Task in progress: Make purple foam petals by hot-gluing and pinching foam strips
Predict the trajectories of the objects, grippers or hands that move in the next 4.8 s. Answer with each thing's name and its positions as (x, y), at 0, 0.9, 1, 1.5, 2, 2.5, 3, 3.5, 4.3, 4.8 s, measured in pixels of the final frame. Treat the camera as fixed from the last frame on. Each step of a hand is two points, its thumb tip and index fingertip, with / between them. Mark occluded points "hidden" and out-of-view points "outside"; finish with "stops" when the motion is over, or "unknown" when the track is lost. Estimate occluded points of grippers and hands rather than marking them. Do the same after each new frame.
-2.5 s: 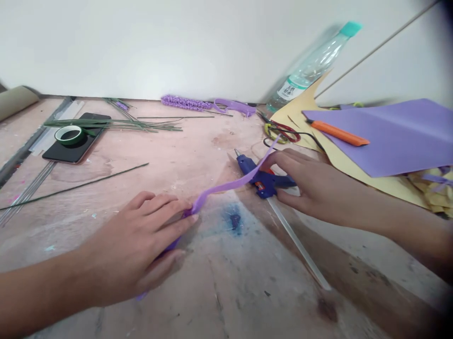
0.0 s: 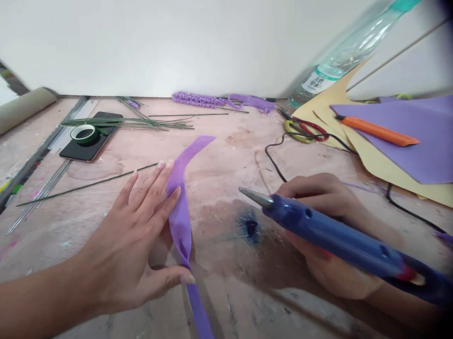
long purple foam strip: (184, 245) (183, 251) (182, 251) (184, 233) (182, 255) (184, 239) (187, 252) stops
blue hot glue gun: (340, 240) (272, 268) (271, 270) (273, 267) (271, 270) (270, 267) stops
left hand: (191, 268)/(183, 190) (193, 283)/(193, 205) (193, 285)/(194, 204) (187, 274)/(183, 269) (194, 291)/(194, 241) (188, 277)/(190, 250) (192, 277)/(186, 263) (189, 279)/(184, 266) stops
right hand: (281, 220)/(283, 219) (266, 276)/(248, 251) (264, 276)/(246, 253) (267, 279)/(249, 252) (260, 285)/(251, 255) (257, 277)/(248, 256) (252, 279)/(248, 255) (241, 271)/(248, 257) (241, 274)/(250, 256) (235, 276)/(253, 260)

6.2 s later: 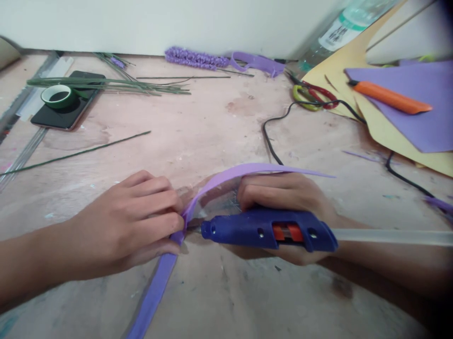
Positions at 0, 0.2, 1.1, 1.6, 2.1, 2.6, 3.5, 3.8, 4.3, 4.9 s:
blue hot glue gun: (268, 230) (267, 229) (270, 223) (271, 220) (272, 218) (274, 213) (273, 209) (274, 207) (280, 156) (274, 104)
left hand: (181, 243)/(176, 235) (182, 242)/(177, 235) (183, 244)/(178, 234) (183, 245)/(179, 233) (183, 243)/(180, 232) (183, 243)/(179, 233) (185, 244)/(180, 234) (183, 244)/(180, 233) (182, 243)/(182, 233) (182, 243)/(185, 232)
right hand: (243, 240)/(253, 222) (241, 234)/(255, 222) (251, 232)/(248, 218) (249, 223)/(261, 216) (250, 221)/(259, 214) (251, 213)/(267, 214) (253, 209)/(267, 211) (254, 210)/(271, 214) (266, 160)/(256, 146) (253, 188)/(216, 149)

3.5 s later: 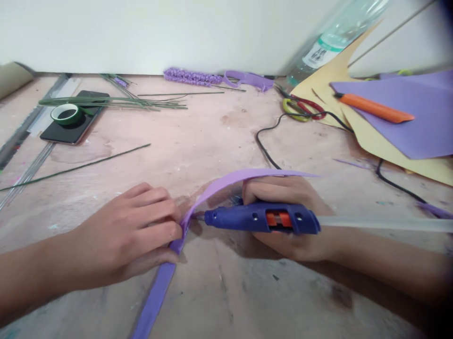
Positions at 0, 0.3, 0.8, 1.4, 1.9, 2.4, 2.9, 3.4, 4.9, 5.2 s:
long purple foam strip: (185, 225) (185, 224) (185, 226) (184, 224) (183, 225) (184, 231) (175, 220) (182, 202) (161, 226) (162, 235)
blue hot glue gun: (261, 218) (261, 216) (268, 168) (257, 127) stops
left hand: (183, 253)/(178, 243) (182, 253)/(178, 243) (180, 252)/(181, 242) (180, 252)/(184, 241) (176, 248)/(183, 244) (159, 248)/(173, 239) (160, 220)/(169, 211) (161, 206)/(162, 204) (173, 229)/(173, 229) (176, 234)/(172, 238)
right hand: (248, 218)/(261, 220) (248, 218)/(265, 223) (258, 170)/(249, 157) (247, 197)/(211, 161) (236, 197)/(233, 204) (174, 175)/(181, 181) (176, 173)/(168, 166) (214, 201)/(215, 211) (199, 227)/(197, 225) (201, 233)/(199, 233)

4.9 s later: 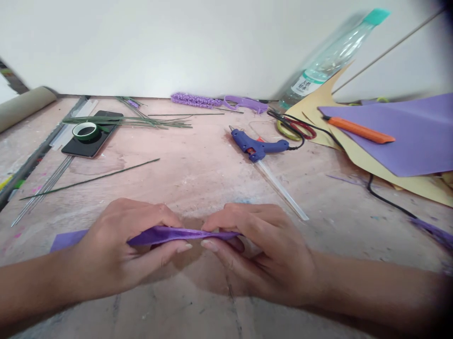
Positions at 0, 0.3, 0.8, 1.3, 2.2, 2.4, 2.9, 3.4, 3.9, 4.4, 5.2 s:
long purple foam strip: (173, 234) (176, 244) (186, 261) (194, 278) (197, 261) (195, 252) (193, 253) (177, 250) (172, 248) (172, 254) (164, 236)
left hand: (184, 238)/(184, 238) (189, 241)/(184, 247) (187, 254)/(187, 264) (179, 264)/(181, 269) (188, 253)/(192, 261) (187, 247)/(187, 255) (188, 249)/(182, 265) (184, 249)/(186, 256) (184, 242)/(182, 253) (181, 245)/(184, 257) (183, 220)/(188, 205)
right hand: (208, 236)/(207, 234) (210, 242)/(210, 241) (212, 252)/(215, 263) (222, 256)/(223, 271) (206, 258)/(207, 258) (204, 251)/(204, 250) (199, 256)/(199, 247) (203, 248)/(206, 253) (208, 250)/(204, 238) (231, 228)/(237, 240) (241, 167)/(242, 177)

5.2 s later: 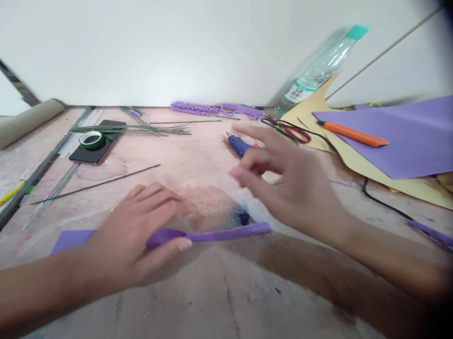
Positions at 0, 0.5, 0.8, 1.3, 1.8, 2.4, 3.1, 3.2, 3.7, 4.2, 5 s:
long purple foam strip: (164, 236) (165, 239) (165, 239) (168, 238) (167, 240) (170, 240) (170, 240) (170, 240) (170, 240) (172, 240) (187, 230)
black smartphone: (101, 143) (101, 143) (101, 143) (102, 142) (96, 142) (104, 152) (176, 184) (177, 185) (93, 144) (65, 132) (70, 137)
bundle of green floral wires: (130, 129) (130, 129) (138, 129) (145, 126) stops
left hand: (182, 222)/(187, 208) (102, 133)/(99, 122) (112, 119)/(109, 108) (116, 133)/(103, 121) (107, 135)/(103, 129) (127, 154)/(103, 127) (178, 210)/(169, 170) (182, 213)/(171, 169) (114, 153)/(100, 124) (97, 139)/(79, 129) (207, 232)/(198, 237)
right hand: (235, 172)/(236, 181) (205, 242)/(189, 233) (206, 242)/(190, 235) (207, 241)/(190, 235) (205, 242)/(191, 236) (210, 251)/(197, 229) (167, 179)/(167, 163) (169, 178)/(169, 164) (216, 182)/(205, 170) (208, 256)/(197, 227) (228, 223)/(224, 227)

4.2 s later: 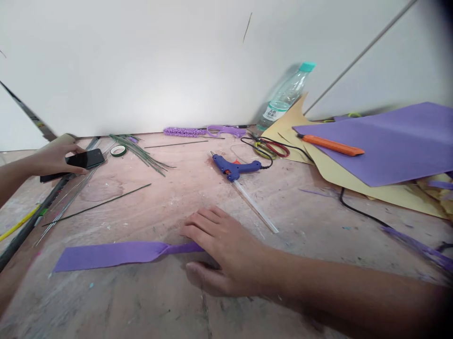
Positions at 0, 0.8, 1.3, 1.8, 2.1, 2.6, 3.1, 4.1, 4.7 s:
long purple foam strip: (154, 251) (165, 242) (163, 243) (157, 241) (159, 247) (161, 239) (159, 245) stops
black smartphone: (74, 163) (77, 169) (77, 169) (77, 169) (77, 169) (77, 169) (80, 167) (84, 163) (84, 163)
left hand: (99, 166)/(86, 157) (186, 244)/(180, 249) (181, 245)/(185, 250) (176, 239)/(176, 247) (176, 242)/(178, 254) (127, 172)/(117, 151) unknown
right hand: (187, 266)/(179, 240) (204, 235)/(200, 239) (192, 239)/(194, 243) (201, 222)/(206, 234) (195, 224)/(204, 228) (191, 242)/(184, 243) (193, 243)/(188, 250) stops

